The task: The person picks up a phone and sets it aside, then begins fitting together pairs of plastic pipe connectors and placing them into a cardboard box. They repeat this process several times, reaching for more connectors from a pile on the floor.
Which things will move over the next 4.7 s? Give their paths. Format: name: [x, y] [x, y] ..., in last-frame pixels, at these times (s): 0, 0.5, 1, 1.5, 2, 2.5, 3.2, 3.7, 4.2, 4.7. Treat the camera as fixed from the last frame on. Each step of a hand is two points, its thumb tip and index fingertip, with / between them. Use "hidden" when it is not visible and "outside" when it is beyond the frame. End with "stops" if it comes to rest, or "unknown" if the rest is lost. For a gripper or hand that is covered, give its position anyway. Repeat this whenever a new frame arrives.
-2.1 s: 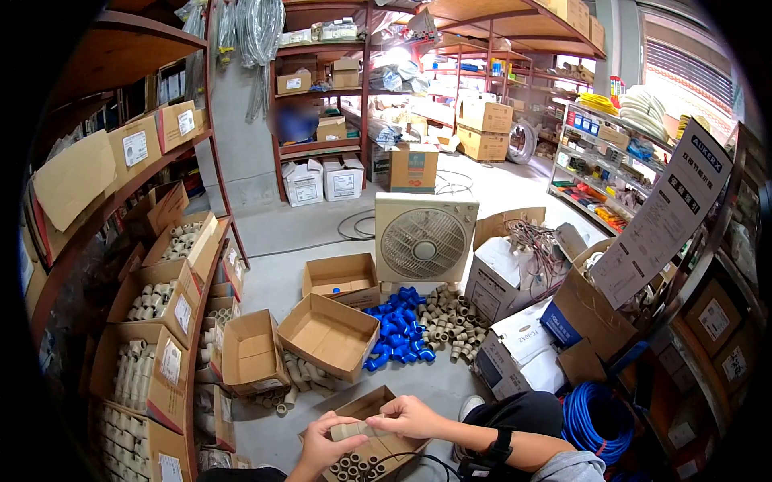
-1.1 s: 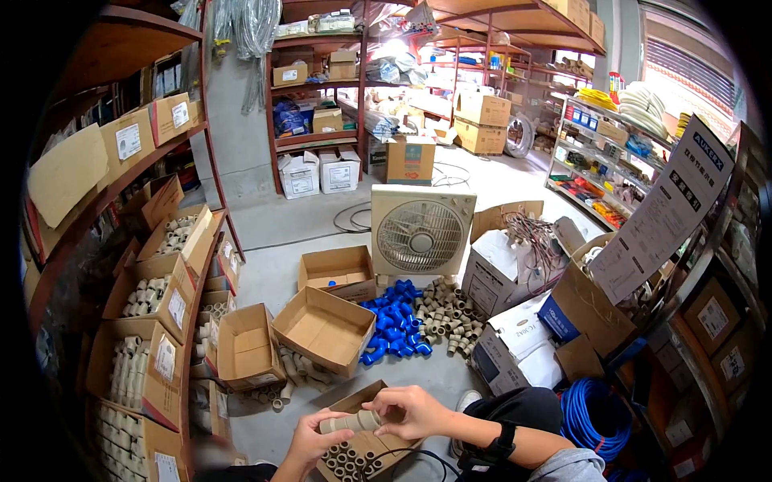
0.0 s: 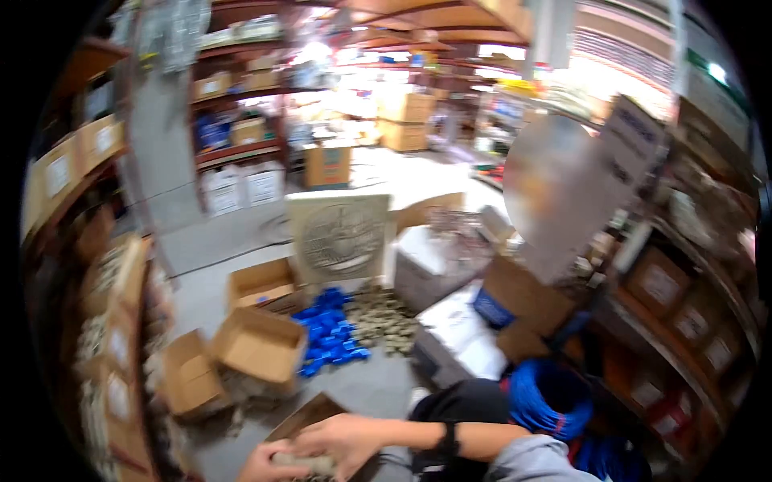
beige plastic pipe connector: [289, 462] [286, 446] [284, 434] [282, 425] [322, 451] hidden hidden hidden hidden hidden
beige plastic pipe connector: [318, 464] [324, 441] [327, 426] [330, 416] [319, 432] [315, 446] stops

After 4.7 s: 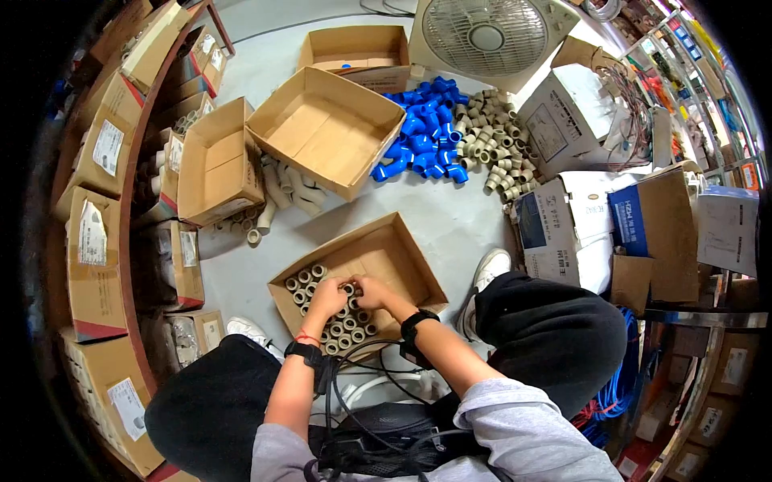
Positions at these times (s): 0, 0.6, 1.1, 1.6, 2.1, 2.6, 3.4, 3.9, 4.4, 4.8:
beige plastic pipe connector: hidden hidden [472, 151] [472, 151] [473, 122] [347, 200] [323, 392] [319, 386] [308, 377] [310, 385]
beige plastic pipe connector: hidden hidden [485, 156] [486, 157] [487, 115] [391, 117] [351, 339] [349, 384] [357, 383] [359, 385]
left hand: [342, 290]/[351, 278] [340, 265]/[345, 253] [347, 251]/[350, 244] [351, 245]/[353, 237] [338, 228]/[342, 218] [308, 307]/[282, 212] [327, 415]/[316, 393] [334, 409]/[328, 375] [313, 402]/[303, 360] [316, 411]/[308, 372]
right hand: [358, 299]/[351, 282] [441, 175]/[440, 172] [475, 179]/[480, 158] [467, 170]/[474, 156] [474, 129]/[481, 117] [460, 199]/[378, 118] [369, 342]/[350, 334] [372, 400]/[370, 381] [384, 399]/[369, 369] [388, 399]/[371, 376]

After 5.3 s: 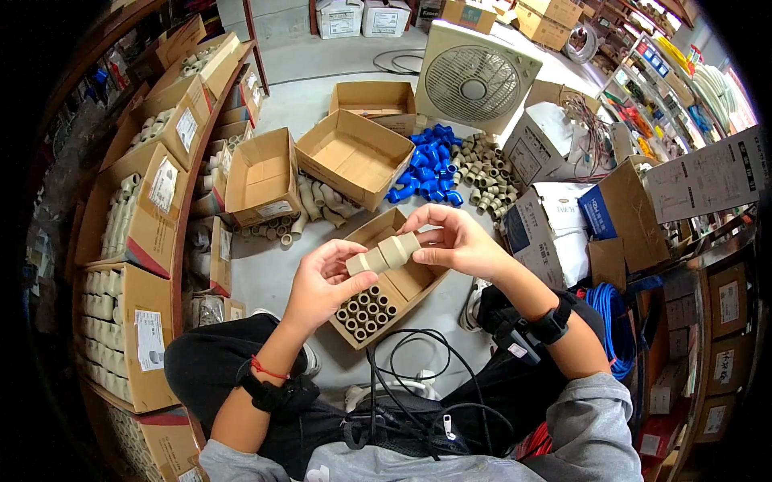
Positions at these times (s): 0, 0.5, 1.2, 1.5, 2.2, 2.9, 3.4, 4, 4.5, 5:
beige plastic pipe connector: [399, 248] [391, 244] [372, 252] [360, 255] [351, 259] hidden hidden hidden hidden hidden
beige plastic pipe connector: hidden hidden hidden hidden hidden hidden hidden hidden [380, 204] [321, 260]
beige plastic pipe connector: hidden hidden hidden hidden hidden hidden [492, 193] [486, 190] [372, 214] [332, 274]
beige plastic pipe connector: hidden hidden hidden hidden hidden [481, 189] [482, 188] [478, 186] [366, 210] [319, 286]
left hand: [375, 277]/[366, 252] [369, 263]/[366, 246] [360, 269]/[361, 257] [349, 263]/[352, 257] [329, 254]/[336, 248] [384, 215]/[381, 205] [369, 215]/[366, 213] [372, 210]/[371, 209] [339, 211]/[355, 215] [307, 264]/[324, 261]
right hand: [415, 258]/[408, 233] [396, 243]/[399, 235] [366, 253]/[371, 251] [357, 255]/[364, 251] [355, 259]/[360, 248] [478, 209]/[489, 201] [474, 198]/[489, 189] [468, 194]/[480, 186] [372, 225]/[361, 208] [331, 255]/[323, 250]

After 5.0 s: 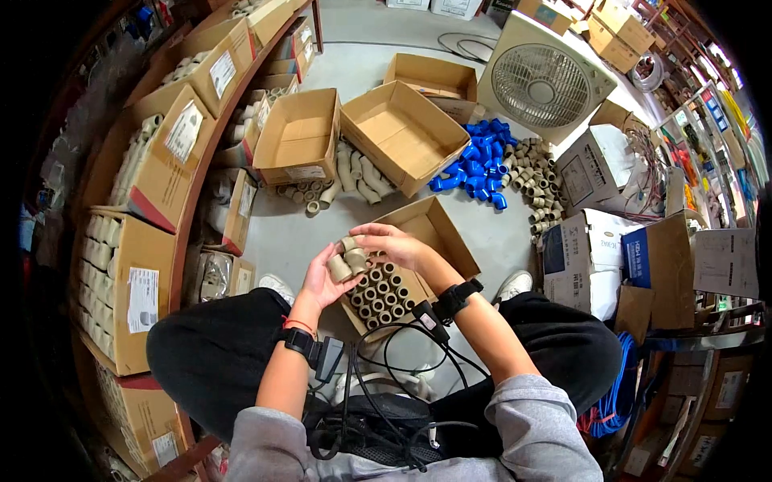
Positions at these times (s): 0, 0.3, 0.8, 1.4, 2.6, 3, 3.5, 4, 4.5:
beige plastic pipe connector: [347, 245] [394, 235] [418, 286] [423, 297] [423, 297] [423, 297] [423, 297] [423, 297] hidden
beige plastic pipe connector: [356, 259] [363, 266] [379, 266] [396, 262] [439, 252] [428, 268] [419, 278] hidden hidden
beige plastic pipe connector: [339, 270] [348, 278] [364, 275] [384, 269] [419, 246] [411, 267] [410, 273] hidden hidden
left hand: [331, 243]/[350, 243] [351, 256]/[362, 250] [374, 258]/[378, 257] [388, 249]/[391, 252] [429, 251]/[420, 246] [411, 271]/[412, 264] [407, 270]/[408, 266] [417, 267]/[414, 266] [420, 247]/[418, 247]
right hand: [360, 241]/[351, 233] [382, 240]/[393, 224] [420, 299]/[415, 285] [405, 266]/[401, 245] [438, 257]/[438, 245] [431, 266]/[430, 262] [422, 289]/[419, 284] [465, 218]/[458, 224] [518, 224]/[533, 207]

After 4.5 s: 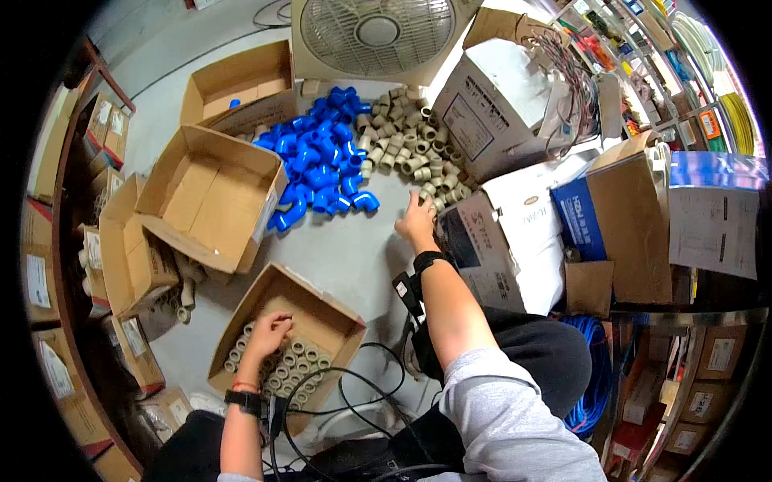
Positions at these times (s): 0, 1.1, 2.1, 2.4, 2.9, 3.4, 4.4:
beige plastic pipe connector: hidden hidden [238, 346] [241, 358] [267, 340] [262, 331] hidden
beige plastic pipe connector: hidden hidden [255, 340] [269, 344] [298, 308] [280, 304] hidden
left hand: [289, 322]/[290, 316] [266, 310]/[269, 302] [245, 361]/[241, 332] [239, 359]/[241, 349] [276, 344]/[267, 329] [273, 330]/[270, 330] [271, 333]/[268, 323]
right hand: [401, 224]/[414, 192] [428, 190]/[425, 185] [253, 365]/[244, 346] [260, 363]/[262, 340] [279, 308]/[296, 314] [264, 305]/[275, 302] [270, 276]/[280, 277]

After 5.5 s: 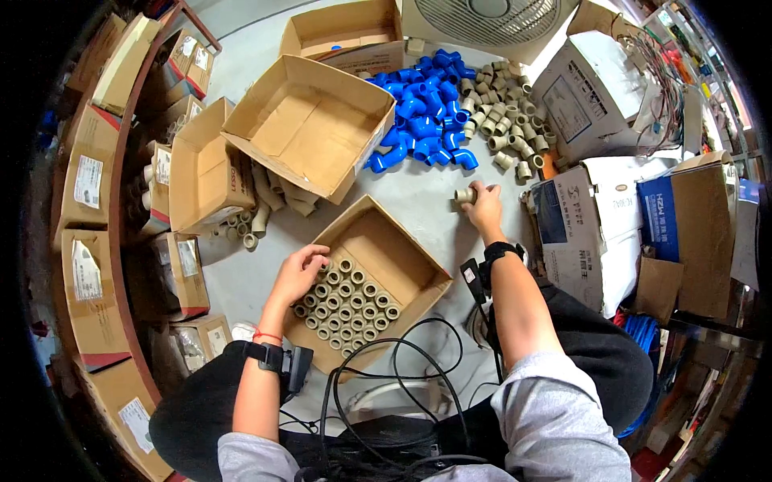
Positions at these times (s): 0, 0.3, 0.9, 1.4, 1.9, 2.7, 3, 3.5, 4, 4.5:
beige plastic pipe connector: [464, 195] [370, 177] [346, 267] [336, 250] [342, 245] hidden hidden hidden hidden hidden
beige plastic pipe connector: [479, 193] [392, 175] [366, 257] [401, 256] [401, 260] [404, 298] stops
left hand: [321, 258]/[326, 251] [337, 244]/[334, 228] [355, 271]/[349, 263] [332, 261]/[335, 254] [336, 251]/[336, 245] [340, 264]/[343, 258] [340, 269]/[345, 259] [331, 260]/[341, 249] [341, 261]/[345, 245] [337, 257]/[339, 242]
right hand: [466, 207]/[473, 185] [375, 193]/[373, 163] [366, 272]/[360, 251] [404, 270]/[399, 262] [404, 272]/[399, 262] [406, 297]/[405, 291] [401, 292]/[400, 286] [457, 171]/[454, 166] [502, 170]/[528, 140] [496, 162]/[518, 140]

